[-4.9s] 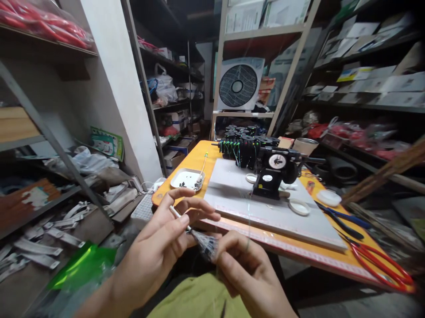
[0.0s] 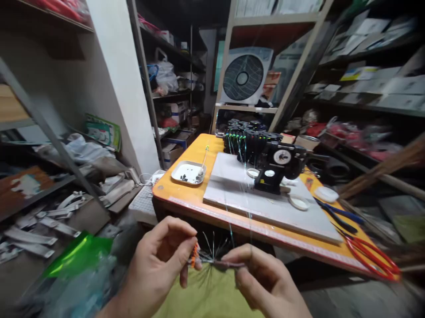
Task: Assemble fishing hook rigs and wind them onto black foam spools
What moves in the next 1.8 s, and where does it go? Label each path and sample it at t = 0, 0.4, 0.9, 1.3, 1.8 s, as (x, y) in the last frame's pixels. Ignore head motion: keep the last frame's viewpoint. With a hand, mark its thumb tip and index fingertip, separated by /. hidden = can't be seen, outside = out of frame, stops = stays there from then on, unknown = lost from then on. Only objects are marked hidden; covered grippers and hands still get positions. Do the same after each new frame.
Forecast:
wire rig bundle with orange beads: (210, 261) (222, 273) (234, 268) (236, 250) (246, 249)
left hand: (196, 238)/(193, 239) (215, 264)/(233, 253) (203, 237)/(215, 250) (196, 249)/(208, 251) (171, 242)/(170, 257)
right hand: (234, 260)/(223, 268) (244, 259)/(237, 280) (254, 260)/(248, 278) (259, 257)/(253, 268) (269, 257)/(259, 262)

